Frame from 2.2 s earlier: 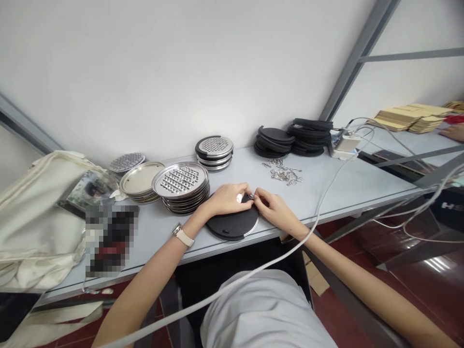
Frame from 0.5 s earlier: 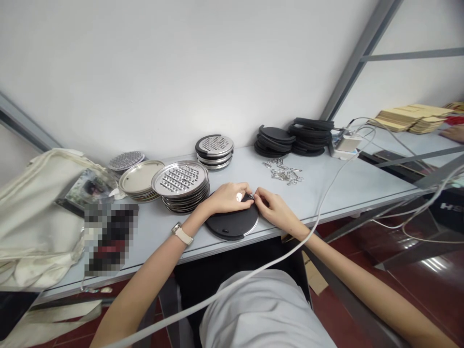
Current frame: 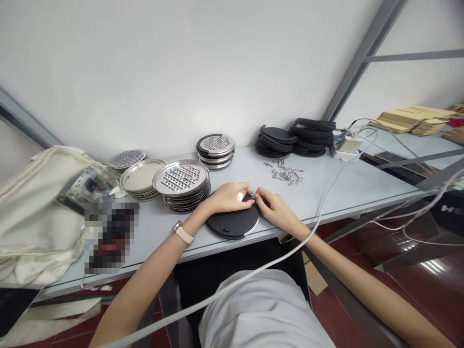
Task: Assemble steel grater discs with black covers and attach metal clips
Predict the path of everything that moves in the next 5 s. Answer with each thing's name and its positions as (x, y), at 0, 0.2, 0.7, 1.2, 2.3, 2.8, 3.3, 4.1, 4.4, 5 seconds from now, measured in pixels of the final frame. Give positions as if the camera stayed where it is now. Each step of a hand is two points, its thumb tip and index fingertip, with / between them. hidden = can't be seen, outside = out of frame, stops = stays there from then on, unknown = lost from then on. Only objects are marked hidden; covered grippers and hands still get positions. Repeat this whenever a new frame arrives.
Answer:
left hand: (254, 202)/(252, 196) (253, 202)/(252, 197) (254, 201)/(252, 196) (254, 202)/(251, 196) (254, 201)/(250, 198) (254, 202)/(253, 199) (253, 202)/(251, 192) (249, 203)/(243, 200) stops
right hand: (255, 196)/(258, 204) (256, 196)/(259, 204) (256, 196)/(260, 204) (256, 196)/(258, 204) (255, 196)/(261, 204) (259, 190)/(265, 200) (254, 195)/(256, 204) (255, 195)/(249, 192) stops

